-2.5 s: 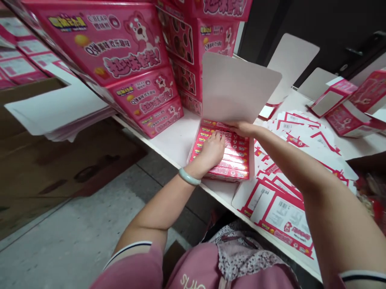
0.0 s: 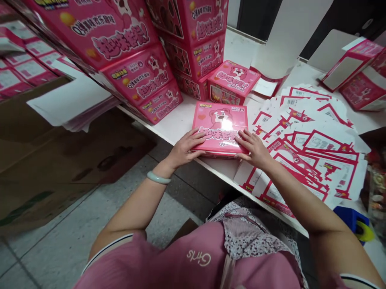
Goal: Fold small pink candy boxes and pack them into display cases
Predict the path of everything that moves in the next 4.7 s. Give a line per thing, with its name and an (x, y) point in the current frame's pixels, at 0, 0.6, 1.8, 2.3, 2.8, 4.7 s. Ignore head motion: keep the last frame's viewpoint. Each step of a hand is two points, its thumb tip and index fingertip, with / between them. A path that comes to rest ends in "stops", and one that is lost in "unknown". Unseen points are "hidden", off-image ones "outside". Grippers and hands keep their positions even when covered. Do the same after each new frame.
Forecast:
right hand: (234, 155)/(233, 138) (240, 150)/(233, 140) (309, 199)/(305, 189) (367, 250)/(347, 240) (273, 200)/(265, 192) (296, 213)/(290, 210)

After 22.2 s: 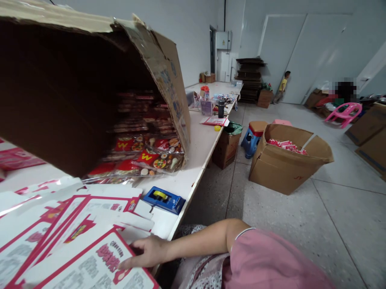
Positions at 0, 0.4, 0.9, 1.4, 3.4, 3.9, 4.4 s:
small pink and white candy box: (93, 265) outside outside outside (81, 271) (85, 284) outside
clear and red candy packet: (154, 161) (154, 161) (154, 161) (145, 161) hidden hidden hidden
right hand: (116, 279)/(125, 261) (109, 271)/(119, 268) (133, 205)/(128, 198) (158, 157)/(156, 150) (75, 287)/(73, 278) (106, 268)/outside (165, 209)/(158, 206)

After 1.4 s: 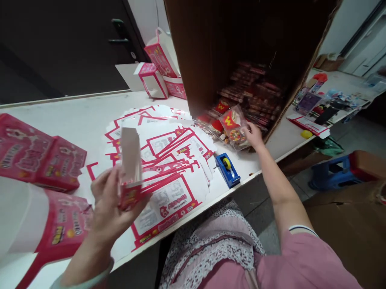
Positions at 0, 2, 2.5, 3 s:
small pink and white candy box: (130, 173) (187, 177) (181, 182) (167, 197)
right hand: (243, 130)/(243, 123) (182, 184)/(184, 178) (190, 183)/(180, 189) (230, 176)/(227, 169)

